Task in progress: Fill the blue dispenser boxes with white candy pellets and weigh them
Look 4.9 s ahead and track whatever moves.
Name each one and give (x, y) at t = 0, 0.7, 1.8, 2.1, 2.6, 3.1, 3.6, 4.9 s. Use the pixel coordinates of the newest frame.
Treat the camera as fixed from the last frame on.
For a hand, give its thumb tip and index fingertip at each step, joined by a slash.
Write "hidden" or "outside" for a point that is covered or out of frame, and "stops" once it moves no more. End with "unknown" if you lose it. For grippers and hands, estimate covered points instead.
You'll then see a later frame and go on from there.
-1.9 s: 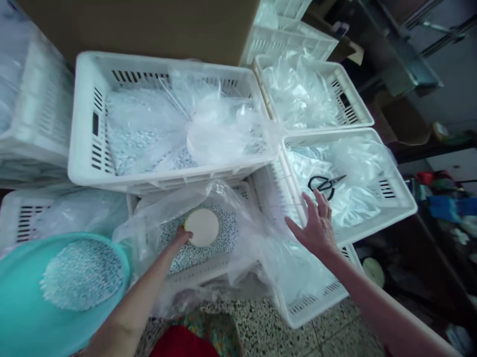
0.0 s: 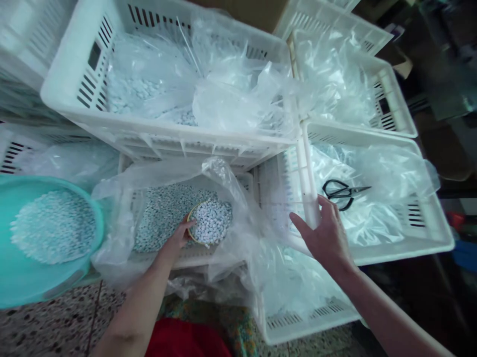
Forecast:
small yellow plastic bowl: (209, 221) hidden outside (182, 221) (184, 218) (188, 217) (193, 215) outside
right hand: (293, 214)/(312, 196) (301, 225)/(316, 207) (299, 225)/(309, 216) (300, 221)/(310, 213) (296, 218)/(309, 213) (290, 218)/(304, 213) (293, 215)/(305, 210) (288, 223)/(298, 214)

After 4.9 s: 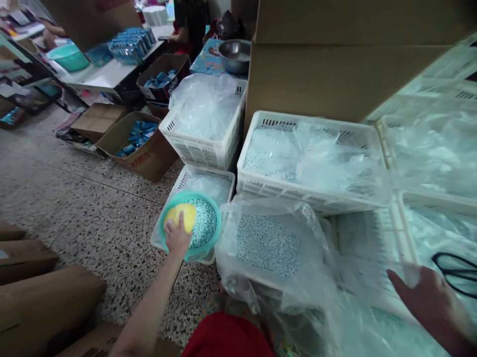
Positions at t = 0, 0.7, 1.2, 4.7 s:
small yellow plastic bowl: (181, 217) (259, 219) (296, 251) (289, 250)
left hand: (193, 228)/(182, 212) (263, 230)/(258, 215) (295, 252)/(285, 239) (289, 251)/(280, 238)
right hand: (391, 270)/(402, 268) (400, 266)/(416, 265) (394, 267)/(412, 271) (389, 265)/(409, 271)

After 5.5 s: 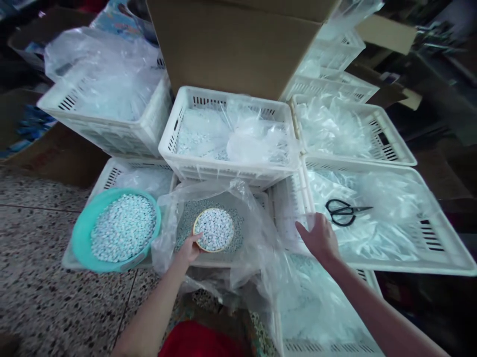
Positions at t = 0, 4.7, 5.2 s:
small yellow plastic bowl: (213, 230) (42, 234) (39, 234)
left hand: (202, 234)/(203, 225) (58, 248)/(7, 232) (56, 249)/(3, 232)

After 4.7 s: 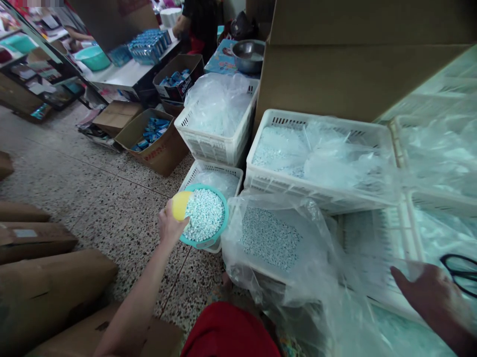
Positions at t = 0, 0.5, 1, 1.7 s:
small yellow plastic bowl: (183, 206) (182, 206) (183, 204) (237, 218)
left hand: (188, 217)/(170, 200) (187, 218)/(170, 200) (189, 218)/(171, 198) (232, 227)/(221, 203)

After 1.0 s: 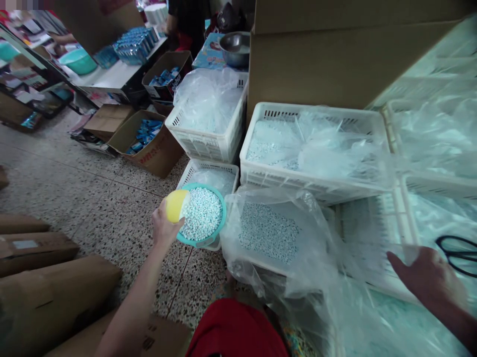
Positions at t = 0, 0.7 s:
small yellow plastic bowl: (177, 205) (231, 215)
left hand: (183, 218)/(164, 200) (227, 224)/(214, 201)

